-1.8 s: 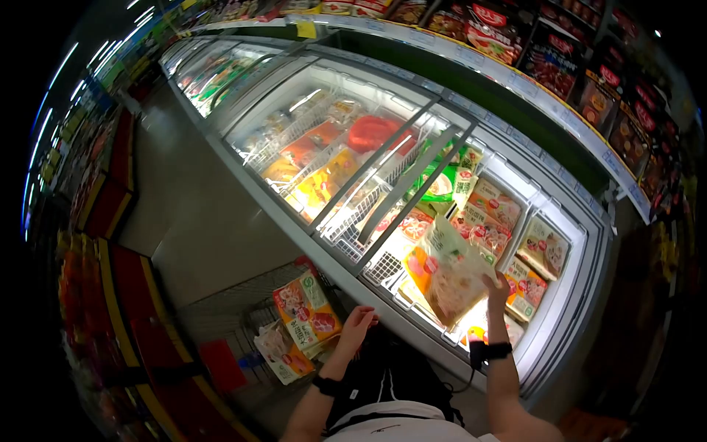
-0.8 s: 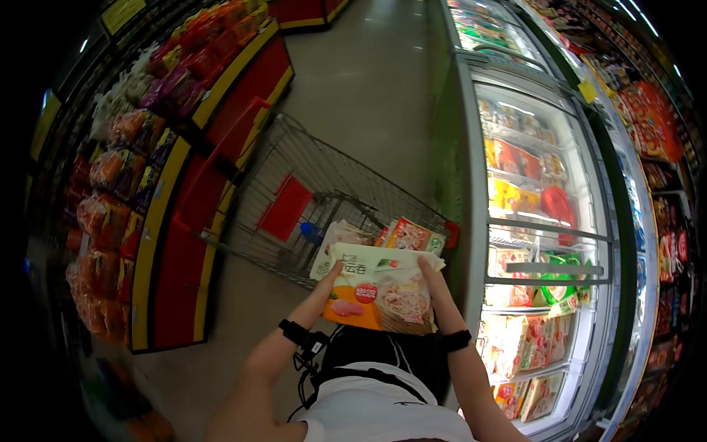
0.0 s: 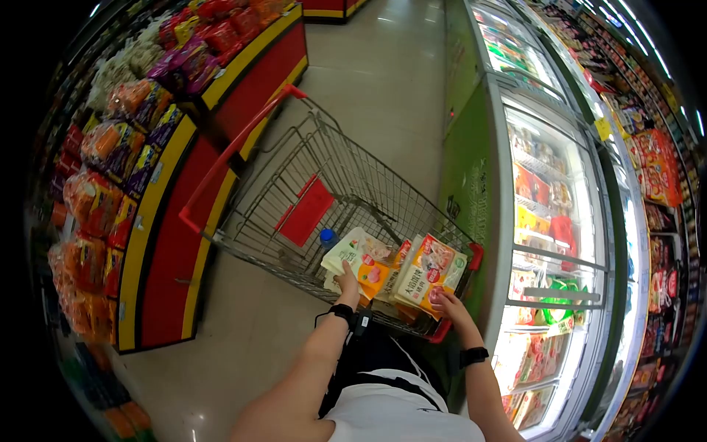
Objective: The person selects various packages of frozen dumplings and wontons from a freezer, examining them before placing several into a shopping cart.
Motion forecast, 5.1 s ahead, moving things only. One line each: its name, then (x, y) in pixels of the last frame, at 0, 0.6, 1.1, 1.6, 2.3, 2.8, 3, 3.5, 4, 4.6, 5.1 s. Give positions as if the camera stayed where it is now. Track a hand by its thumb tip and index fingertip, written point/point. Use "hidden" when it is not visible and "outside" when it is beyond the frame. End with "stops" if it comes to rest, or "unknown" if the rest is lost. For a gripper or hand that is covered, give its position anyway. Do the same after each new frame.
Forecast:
pink and cream three-delicacy wonton package: (535, 357) (535, 357) (535, 357) (535, 357) (534, 358) (534, 358) (536, 357) (539, 388) (530, 372) (423, 296) (359, 265)
left hand: (344, 258)/(341, 271) (351, 278)/(354, 281) (441, 281)/(439, 284) (516, 361)/(514, 357) (532, 348)/(534, 334) (536, 346)/(534, 329) (533, 351)/(532, 337) (531, 364)/(530, 352) (539, 344)/(531, 350) (392, 289)/(396, 293) (341, 272)/(345, 272)
right hand: (441, 292)/(437, 290) (493, 341)/(487, 340) (504, 389)/(500, 387) (505, 410)/(503, 409) (521, 373)/(520, 379) (527, 372)/(521, 375) (528, 369)/(524, 375) (531, 407)/(529, 406) (518, 408)/(529, 395) (469, 304)/(469, 292) (426, 275)/(422, 273)

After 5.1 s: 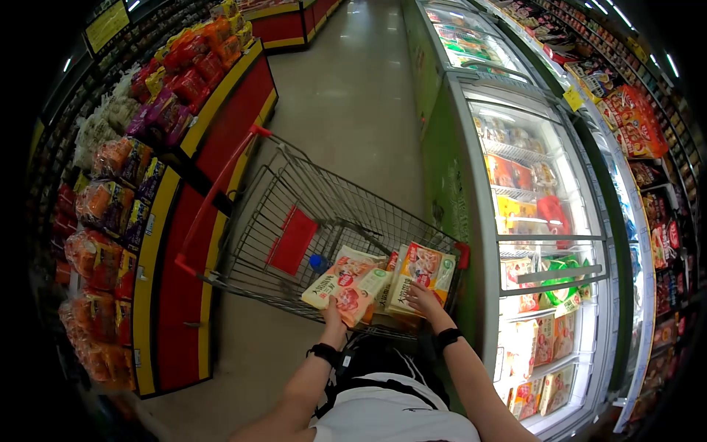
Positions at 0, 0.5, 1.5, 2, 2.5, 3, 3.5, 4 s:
pink and cream three-delicacy wonton package: (524, 348) (524, 348) (524, 348) (524, 348) (526, 347) (557, 359) (542, 348) (447, 322)
left hand: (332, 292)/(336, 292) (344, 299)/(347, 302) (514, 332)/(520, 326) (516, 374)/(523, 367) (509, 372)/(514, 366) (511, 368)/(514, 357) (530, 346)/(523, 342) (444, 312)/(440, 311)
right hand: (413, 283)/(410, 281) (488, 311)/(481, 308) (522, 436)/(519, 434) (525, 369)/(535, 367) (521, 363)/(532, 360) (543, 380)/(549, 380) (537, 383)/(533, 371) (464, 325)/(448, 322)

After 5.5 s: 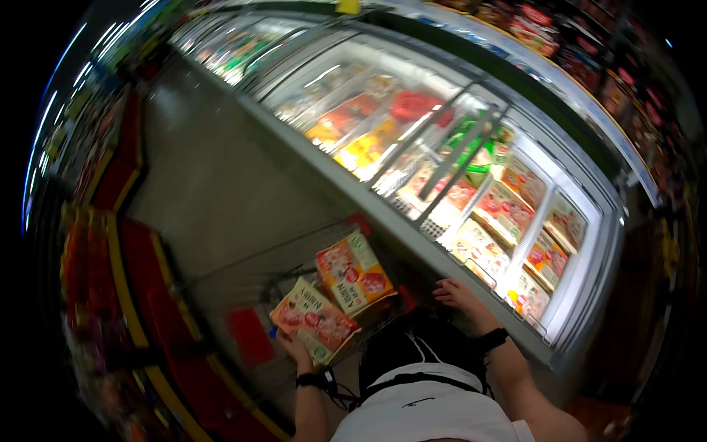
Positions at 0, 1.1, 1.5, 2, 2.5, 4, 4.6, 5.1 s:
pale green small-wonton package: (564, 221) (564, 221) (564, 221) (569, 218) (571, 215) (349, 329) (350, 276) (355, 283)
left hand: (291, 327)/(283, 324) (584, 198)/(583, 201) (551, 218)/(545, 218) (554, 221)/(544, 217) (550, 244)/(545, 250) (320, 344)/(329, 337) (355, 289)/(366, 283) (356, 309)/(364, 307)
right hand: (448, 280)/(440, 282) (610, 242)/(606, 242) (579, 242)/(574, 247) (579, 235)/(580, 241) (578, 230)/(582, 237) (371, 299)/(371, 295) (378, 283)/(379, 277) (454, 268)/(448, 267)

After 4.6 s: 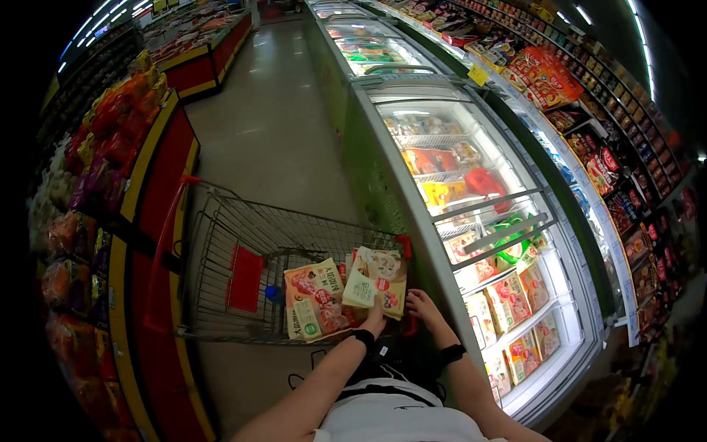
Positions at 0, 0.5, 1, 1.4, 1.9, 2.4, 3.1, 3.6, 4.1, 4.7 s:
orange pork wonton package: (523, 357) (523, 357) (523, 357) (523, 357) (523, 357) (523, 354) (517, 357) (524, 355) (524, 358) (522, 335)
left hand: (375, 293)/(384, 294) (370, 307)/(373, 311) (370, 301)/(353, 287) (417, 284)/(411, 267) (507, 355)/(504, 349) (518, 343)/(510, 340) (511, 353)/(500, 343) (515, 349)/(512, 355) (521, 352)/(518, 358) (525, 327)/(517, 320)
right hand: (410, 292)/(410, 289) (470, 311)/(463, 310) (548, 365)/(543, 363) (537, 390)/(532, 389) (539, 370)/(535, 371) (535, 358)/(534, 362) (528, 362)/(531, 369) (540, 359)/(542, 363) (552, 377)/(555, 379) (540, 356)/(534, 351)

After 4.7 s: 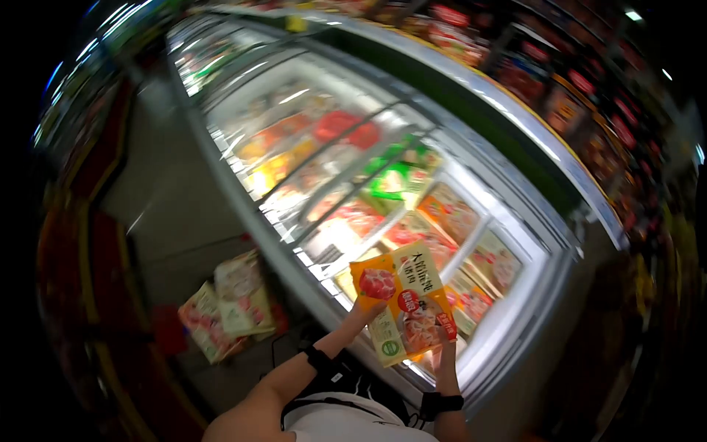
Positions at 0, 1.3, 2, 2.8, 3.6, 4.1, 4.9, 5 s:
pale green small-wonton package: (244, 294) (244, 294) (244, 294) (244, 296) (244, 306) (227, 331) (215, 336) (221, 337)
orange pork wonton package: (403, 303) (176, 288) (199, 285) stops
left hand: (386, 299)/(383, 287) (155, 292)/(165, 292) (184, 284)/(190, 288) (230, 301)/(220, 294) (222, 305)/(220, 306) (195, 326)/(204, 319) (171, 347)/(182, 336) (181, 347)/(193, 339)
right hand: (444, 325)/(442, 314) (192, 291)/(205, 297) (206, 294)/(212, 292) (283, 301)/(285, 300) (264, 319)/(278, 320) (258, 282)/(266, 279) (232, 304)/(233, 305) (233, 307)/(236, 306)

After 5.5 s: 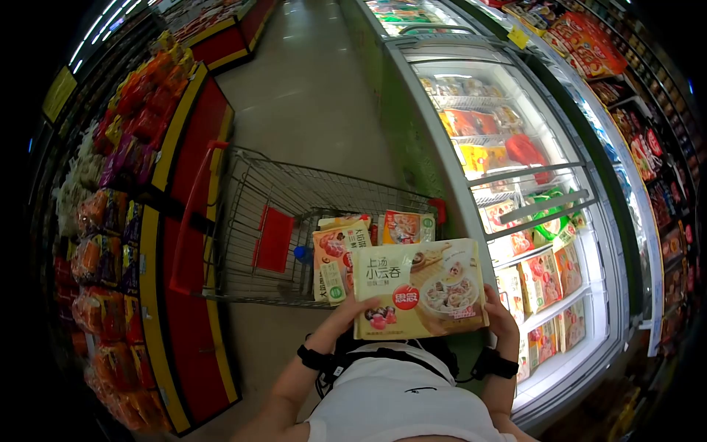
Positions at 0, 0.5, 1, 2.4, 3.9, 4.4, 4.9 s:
pale green small-wonton package: (419, 288) (422, 282) (457, 284) (539, 368) (544, 381) (582, 344) (584, 327)
left hand: (378, 299)/(379, 285) (368, 269)/(377, 263) (410, 263)/(412, 260) (544, 338)/(535, 338) (547, 359)/(538, 359) (583, 327)/(578, 329) (575, 313)/(567, 311)
right hand: (484, 300)/(476, 281) (469, 297)/(465, 282) (515, 290)/(497, 287) (545, 390)/(535, 382) (543, 407)/(535, 395) (575, 371)/(568, 360) (581, 336)/(578, 330)

